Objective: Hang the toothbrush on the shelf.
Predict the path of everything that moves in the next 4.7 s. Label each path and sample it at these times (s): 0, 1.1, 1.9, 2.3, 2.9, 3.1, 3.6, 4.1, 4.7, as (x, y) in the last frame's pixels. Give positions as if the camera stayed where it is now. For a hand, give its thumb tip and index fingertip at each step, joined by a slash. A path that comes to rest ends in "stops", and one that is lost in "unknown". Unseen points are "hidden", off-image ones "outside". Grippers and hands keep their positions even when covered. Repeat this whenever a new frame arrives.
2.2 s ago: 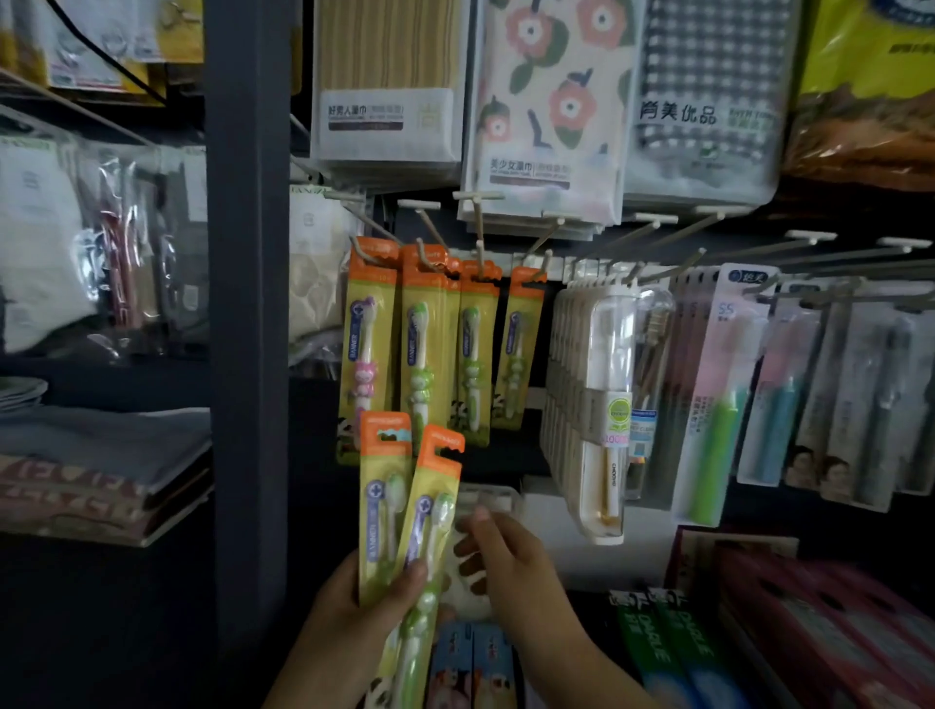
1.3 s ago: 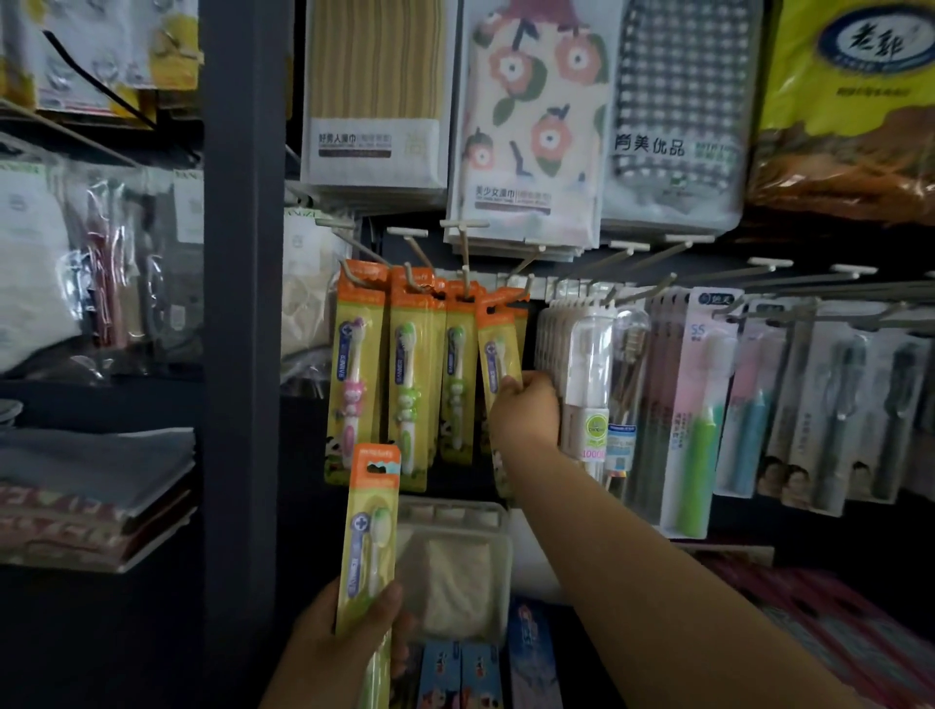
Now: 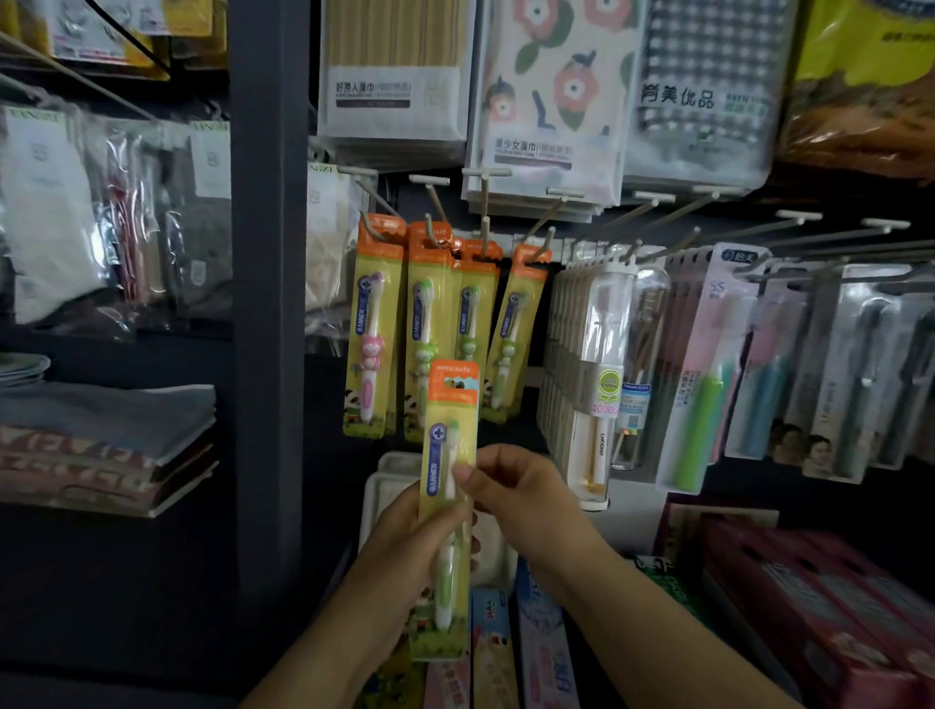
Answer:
yellow carded children's toothbrush: (446, 512) (519, 345) (525, 328) (525, 328) hidden hidden hidden hidden hidden
yellow carded children's toothbrush: hidden (405, 486) (444, 519) (500, 457) (524, 365) (522, 350) (524, 341) (527, 345) hidden
left hand: (460, 491)/(476, 475) (421, 471)/(429, 466) (411, 486)/(424, 508) (481, 510)/(496, 505) (421, 501)/(435, 511) (411, 504)/(425, 516) (417, 528)/(429, 541) (487, 579)/(499, 586) outside
right hand: (453, 465)/(451, 481) (526, 316)/(539, 316) (444, 455)/(413, 470) (477, 407)/(489, 404) (500, 312)/(521, 309) (509, 300)/(530, 299) (512, 374)/(513, 411) (682, 625)/(676, 621) outside

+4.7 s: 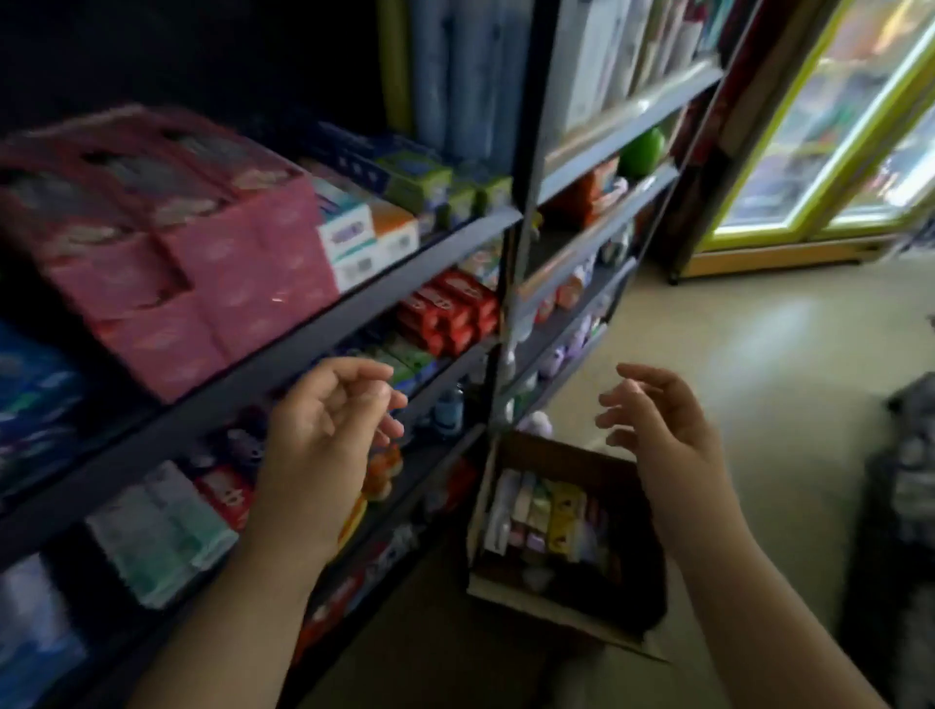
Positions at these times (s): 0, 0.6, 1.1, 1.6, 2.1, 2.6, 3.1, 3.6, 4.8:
purple toothbrush in pale pink blister pack: (503, 510) (503, 510) (503, 510) (503, 510) (509, 534) (499, 517) (475, 507) (476, 504) (497, 524)
left hand: (375, 383)/(393, 383) (540, 491)/(548, 488) (519, 537)/(522, 532) (500, 544)/(503, 537) (501, 541)/(502, 533) (496, 524)/(502, 525) (478, 525)/(485, 524) (477, 524)/(484, 521) (494, 527)/(500, 525)
right hand: (620, 383)/(613, 376) (635, 512)/(631, 509) (563, 551)/(564, 549) (500, 546)/(507, 551) (508, 565)/(503, 566) (522, 511)/(518, 514) (511, 502)/(510, 506) (495, 490)/(504, 493) (548, 509)/(542, 511)

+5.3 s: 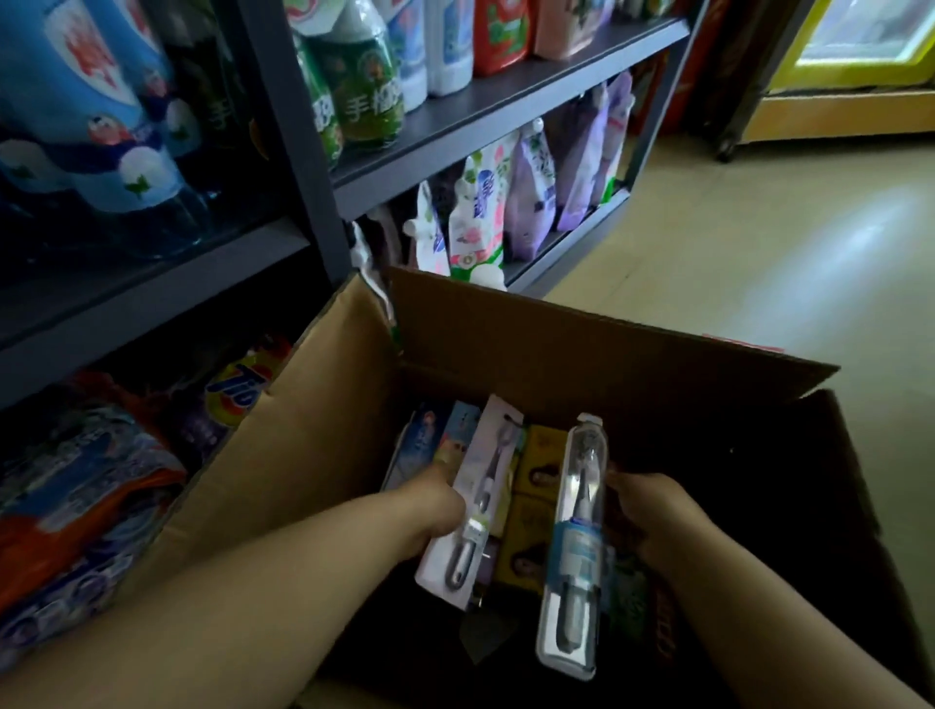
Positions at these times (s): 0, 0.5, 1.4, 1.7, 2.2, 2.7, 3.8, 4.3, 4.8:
gray toothbrush in clear case with blue label: (576, 547) (535, 533) (245, 475) (224, 474) (224, 476) (240, 477) (157, 359) hidden hidden
orange toothbrush in clear case with lilac label: hidden hidden hidden hidden hidden (362, 522) (301, 411) hidden hidden
left hand: (450, 507)/(458, 472) (504, 468)/(489, 477) (277, 496)/(260, 436) (248, 508)/(247, 434) (239, 514)/(244, 436) (276, 499)/(248, 434) (170, 502)/(237, 282) unknown
right hand: (600, 482)/(589, 492) (572, 474)/(553, 476) (422, 427)/(418, 418) (406, 434)/(401, 428) (412, 436)/(392, 427) (381, 474)/(365, 455) (368, 155)/(392, 215) unknown

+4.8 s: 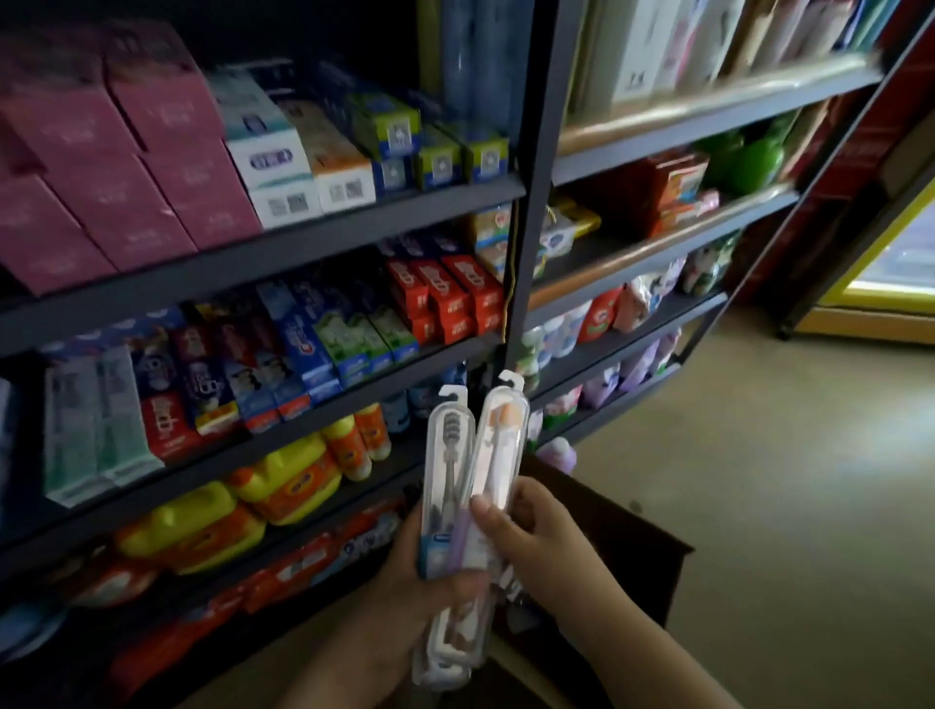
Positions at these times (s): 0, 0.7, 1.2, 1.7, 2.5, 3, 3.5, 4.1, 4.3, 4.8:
gray toothbrush in clear case with blue label: (443, 534) (433, 558) (452, 496) outside hidden hidden hidden hidden hidden hidden
orange toothbrush in clear case with lilac label: (484, 526) (449, 556) (484, 490) (9, 299) hidden hidden hidden hidden hidden hidden
left hand: (491, 627)/(457, 480) (461, 586)/(453, 548) (487, 538)/(461, 488) outside unknown
right hand: (462, 502)/(472, 499) (507, 578)/(502, 575) (458, 487)/(471, 488) (162, 372)/(145, 329) unknown

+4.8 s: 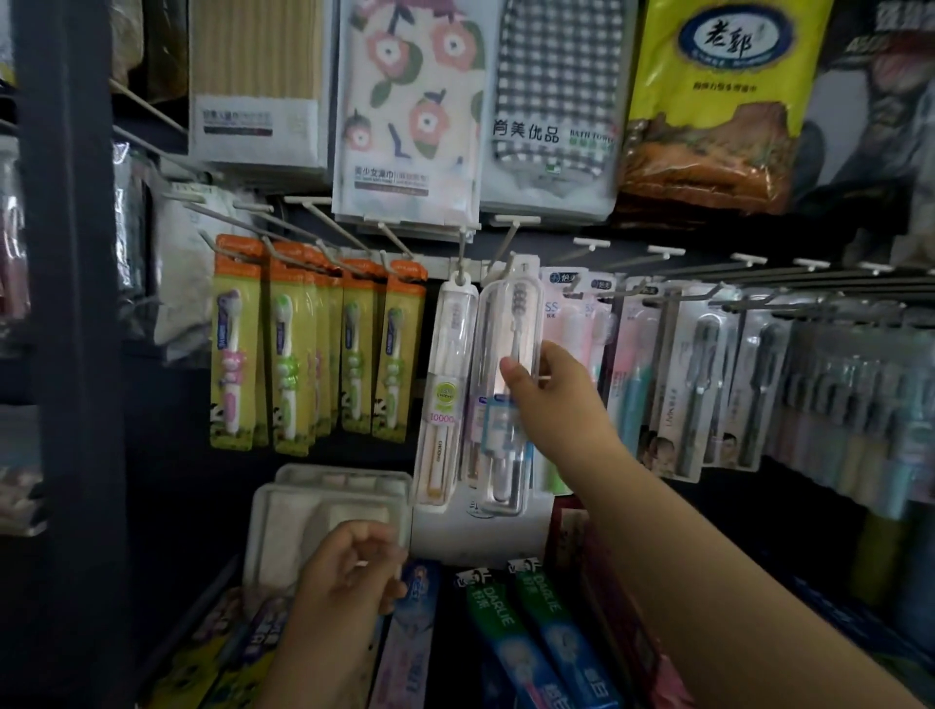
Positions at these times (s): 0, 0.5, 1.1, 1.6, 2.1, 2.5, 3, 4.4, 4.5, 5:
left hand: (393, 550)/(399, 549) (374, 573)/(385, 581) (544, 637)/(565, 656) outside outside outside outside outside outside outside
right hand: (506, 352)/(519, 363) (490, 373)/(501, 387) (736, 670)/(719, 633) unknown

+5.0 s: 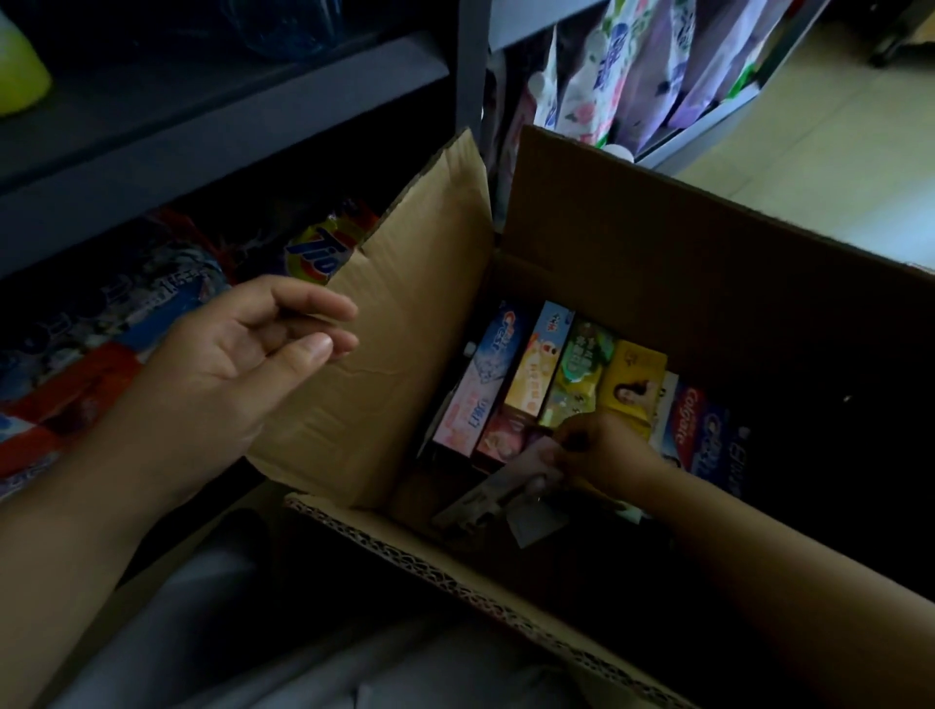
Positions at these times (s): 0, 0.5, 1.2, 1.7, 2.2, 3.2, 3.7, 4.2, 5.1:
purple toothbrush in pale pink blister pack: (505, 482) (388, 295) (304, 281) (309, 281) (308, 282) (314, 285) (314, 290) (312, 285) (311, 270)
blue and pink Crest toothpaste box: (481, 380) (481, 380) (481, 380) (481, 380) (481, 380) (487, 387) (625, 415) (615, 425) (615, 425)
blue and pink Crest toothpaste box: hidden hidden hidden hidden hidden hidden (480, 379) (480, 379) (456, 385)
left hand: (330, 340)/(360, 309) (427, 361)/(413, 298) (343, 328)/(327, 291) (334, 333)/(331, 289) (333, 339)/(329, 289) (317, 366)/(331, 304) (325, 386)/(327, 363) (322, 381)/(319, 344) (313, 354)/(324, 305)
right hand: (548, 449)/(553, 459) (411, 89)/(421, 129) (492, 479)/(456, 435) (463, 439)/(443, 394) (452, 427)/(461, 418) (471, 462)/(484, 458) (615, 491)/(601, 489) (586, 517)/(589, 539) (439, 438)/(440, 446)

